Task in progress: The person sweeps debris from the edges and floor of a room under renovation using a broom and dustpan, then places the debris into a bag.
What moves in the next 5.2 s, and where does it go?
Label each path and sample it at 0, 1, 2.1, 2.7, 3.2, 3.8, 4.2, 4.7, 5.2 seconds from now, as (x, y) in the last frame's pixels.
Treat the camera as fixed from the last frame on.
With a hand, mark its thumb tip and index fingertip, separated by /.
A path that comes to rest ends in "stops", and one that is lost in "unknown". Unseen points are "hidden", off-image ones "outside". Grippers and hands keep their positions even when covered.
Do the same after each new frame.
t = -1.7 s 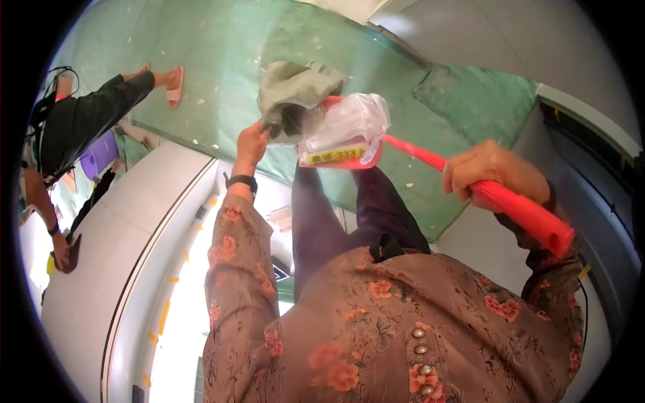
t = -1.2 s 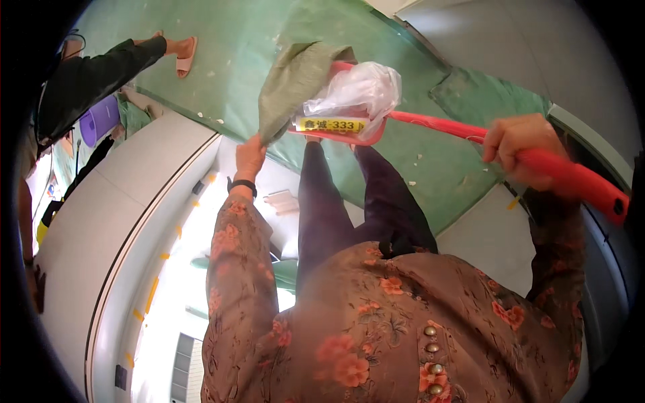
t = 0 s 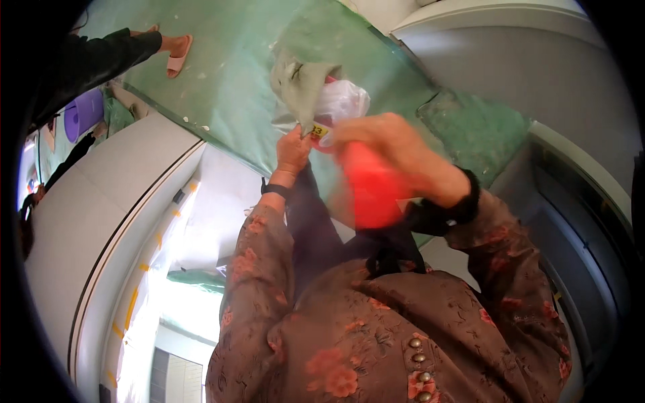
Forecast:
red long-handled dustpan: (348, 151) (334, 123) (347, 113) (351, 136) (361, 132) (414, 130) (461, 174) (472, 225) (480, 211)
olive green woven sack: (300, 86) (291, 91) (299, 67) (342, 75) (348, 68) (354, 90) (388, 102) (462, 116) (435, 97)
crumpled clear plastic: (343, 101) (318, 111) (325, 83) hidden hidden hidden hidden hidden hidden
left hand: (307, 133)/(307, 127) (273, 151)/(276, 145) (246, 96)/(252, 97) (304, 103)/(307, 115) (307, 84)/(311, 94) (329, 87)/(324, 85) (356, 95)/(357, 98) (448, 93)/(449, 95) (402, 81)/(395, 85)
right hand: (342, 168)/(345, 154) (338, 86)/(342, 84) (362, 78)/(366, 80) (338, 124)/(340, 125) (342, 121)/(333, 116) (414, 88)/(412, 85) (476, 181)/(476, 183) (493, 230)/(486, 235) (489, 223)/(485, 228)

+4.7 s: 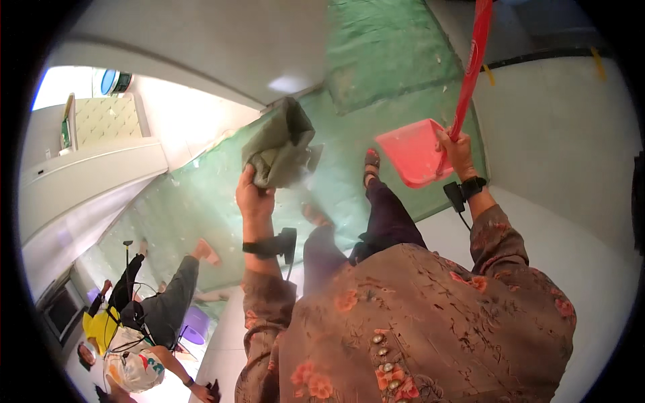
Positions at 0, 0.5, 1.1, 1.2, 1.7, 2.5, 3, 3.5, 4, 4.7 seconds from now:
red long-handled dustpan: (416, 153) (427, 121) (381, 103) (377, 100) (360, 105) (376, 92) (378, 98) (383, 93) (374, 95) (344, 107)
olive green woven sack: (279, 144) (311, 106) (294, 92) (292, 94) (307, 95) (330, 106) (326, 102) (321, 101) (309, 96) (305, 94)
left hand: (249, 164)/(255, 157) (267, 156)/(271, 160) (289, 119)/(281, 110) (287, 113)/(281, 106) (339, 118)/(338, 116) (292, 144)/(285, 143) (293, 106)/(304, 113) (305, 115)/(303, 117) (297, 99)/(292, 103) (288, 103)/(283, 107)
right hand: (438, 128)/(441, 137) (448, 115)/(453, 122) (404, 106)/(406, 108) (397, 104)/(399, 105) (347, 114)/(349, 117) (381, 99)/(381, 104) (371, 103)/(376, 110) (388, 90)/(391, 94) (430, 85)/(433, 91) (412, 85)/(416, 94)

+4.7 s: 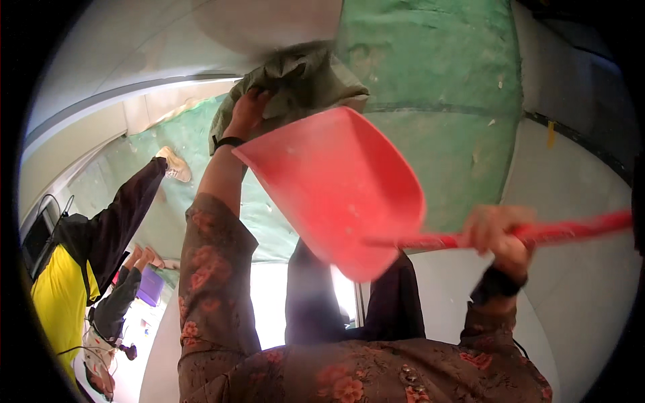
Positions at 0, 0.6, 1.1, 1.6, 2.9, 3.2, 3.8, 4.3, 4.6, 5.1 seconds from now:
red long-handled dustpan: (343, 191) (334, 194) (494, 231) (580, 159) hidden hidden hidden hidden hidden hidden
olive green woven sack: (292, 89) (289, 112) (295, 119) (295, 119) hidden hidden hidden hidden hidden hidden
left hand: (267, 90)/(261, 92) (261, 98)/(260, 91) (260, 196)/(263, 201) (562, 235)/(575, 207) unknown
right hand: (500, 236)/(492, 241) (412, 188)/(414, 196) (537, 237)/(529, 245) (553, 207)/(551, 201) unknown

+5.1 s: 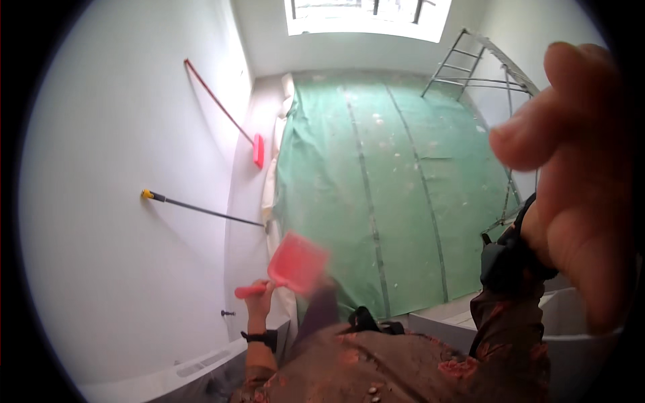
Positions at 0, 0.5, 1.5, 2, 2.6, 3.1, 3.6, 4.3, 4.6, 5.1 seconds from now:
red long-handled dustpan: (297, 264) (272, 225) (255, 178) (261, 203) (278, 238) (314, 239) (341, 244) (333, 253) (321, 252) (302, 246)
black long-handled scraper with yellow tip: (205, 211) (205, 211) (205, 211) (205, 211) (195, 211) (194, 209) (214, 235) (206, 242) (203, 248) (191, 247)
left hand: (272, 281)/(271, 282) (261, 251)/(260, 250) (256, 201)/(255, 201) (274, 222)/(273, 223) (311, 243)/(310, 244) (351, 243)/(351, 245) (381, 246)/(382, 246) (374, 250)/(374, 252) (360, 250)/(360, 252) (340, 248)/(340, 250)
right hand: (541, 174)/(592, 71) (292, 179)/(290, 172) (263, 123)/(261, 122) (227, 187)/(223, 189) (184, 216)/(190, 214) (181, 210)/(186, 211) (211, 242)/(211, 243) (203, 250)/(202, 251) (198, 254)/(198, 255) (186, 249)/(183, 247)

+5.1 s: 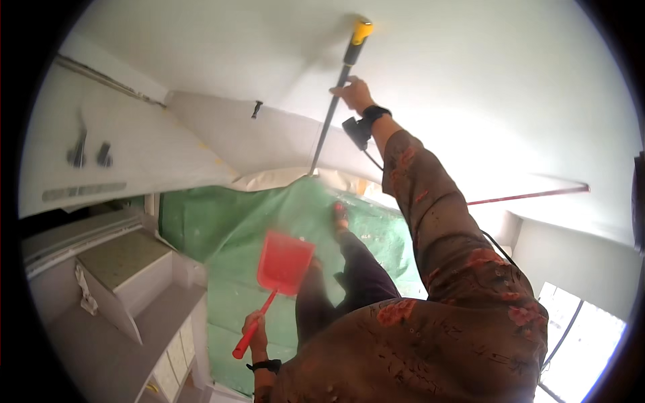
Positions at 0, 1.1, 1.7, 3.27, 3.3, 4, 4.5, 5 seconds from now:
red long-handled dustpan: (284, 264) (331, 264) (362, 275) (439, 266) (442, 265) (454, 247) (450, 247) (450, 233)
black long-handled scraper with yellow tip: (337, 98) (313, 118) stops
red broom: (509, 198) (516, 189) (480, 262) (473, 252) (476, 253) (456, 234) (473, 242) (488, 259)
left hand: (261, 314)/(259, 311) (298, 310)/(296, 307) (321, 312)/(319, 310) (419, 296)/(417, 293) (422, 294)/(420, 291) (437, 270)/(435, 268) (433, 270)/(431, 268) (437, 255)/(434, 254)
right hand: (331, 91)/(339, 85) (531, 188)/(534, 185) (498, 297)/(501, 296) (482, 282)/(481, 287) (486, 284)/(484, 290) (480, 260)/(478, 266) (492, 274)/(488, 281) (501, 287)/(497, 294)

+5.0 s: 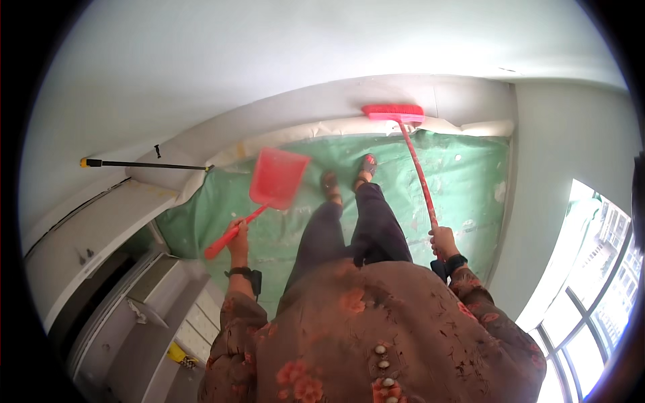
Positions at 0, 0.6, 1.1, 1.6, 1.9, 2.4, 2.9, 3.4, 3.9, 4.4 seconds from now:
red long-handled dustpan: (278, 179) (283, 168) (283, 163) (285, 184) (278, 200) (287, 212) (291, 203) (293, 194) (305, 172) (337, 177)
red broom: (419, 173) (432, 165) (424, 155) (432, 166) (433, 194) (435, 205) (394, 162) (424, 131) (458, 141) (493, 139)
left hand: (243, 219)/(243, 219) (241, 199)/(241, 199) (241, 196)/(241, 197) (244, 218)/(245, 218) (241, 241)/(241, 241) (246, 252)/(246, 252) (250, 241)/(250, 242) (250, 229)/(251, 229) (258, 210)/(259, 209) (289, 217)/(288, 217)
right hand: (432, 222)/(429, 233) (446, 210)/(443, 219) (435, 209)/(434, 217) (444, 217)/(444, 221) (444, 248)/(448, 246) (449, 253)/(451, 255) (434, 197)/(443, 202) (460, 150)/(468, 156) (501, 169)/(507, 177) (522, 169)/(525, 174)

